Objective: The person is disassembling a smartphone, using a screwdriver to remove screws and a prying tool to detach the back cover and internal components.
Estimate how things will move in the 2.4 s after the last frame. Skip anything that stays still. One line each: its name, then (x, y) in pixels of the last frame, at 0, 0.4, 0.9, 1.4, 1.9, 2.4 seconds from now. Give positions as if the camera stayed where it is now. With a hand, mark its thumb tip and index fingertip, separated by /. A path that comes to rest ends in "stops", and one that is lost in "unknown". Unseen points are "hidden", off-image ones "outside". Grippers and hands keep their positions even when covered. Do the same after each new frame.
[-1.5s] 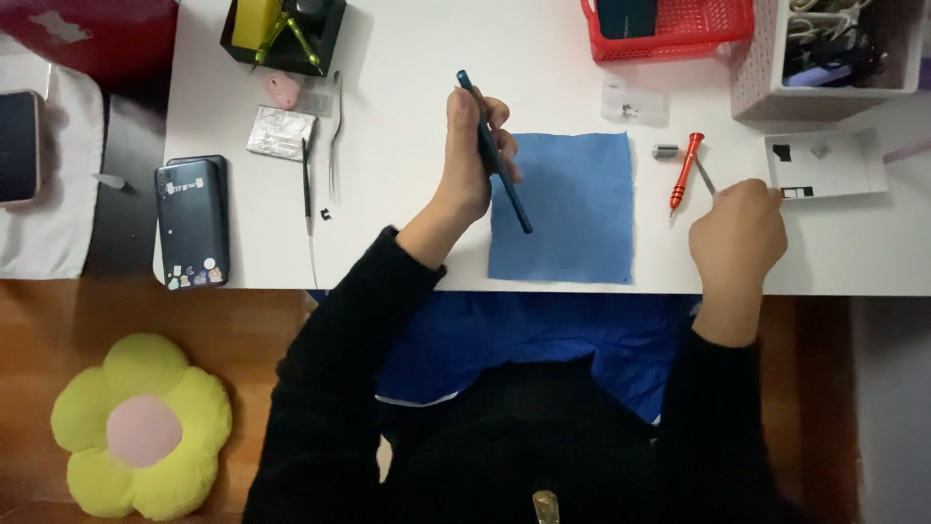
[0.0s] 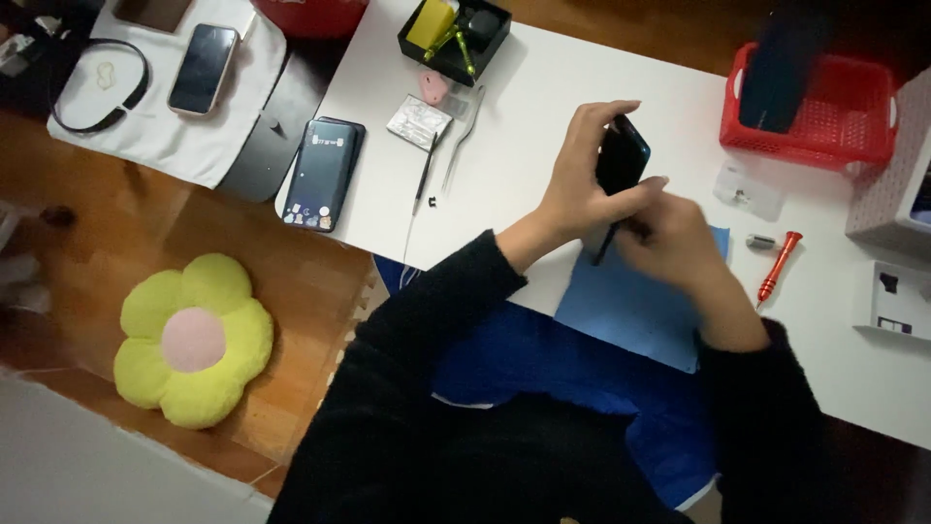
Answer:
dark blue smartphone: (617, 178) (624, 184) (621, 206) (628, 212) (642, 211) (654, 227)
thin metal prying tool: hidden hidden (681, 168) (715, 183) (712, 223) (735, 227)
left hand: (658, 183)/(637, 107) (665, 206)/(655, 138) (671, 216)/(666, 150) (635, 148)/(657, 141) (639, 167)/(649, 150) (646, 202)/(661, 175)
right hand: (630, 229)/(626, 217) (620, 220)/(626, 238) (658, 165)/(647, 185) (712, 182)/(685, 154) (693, 204)/(683, 184) (722, 215)/(696, 198)

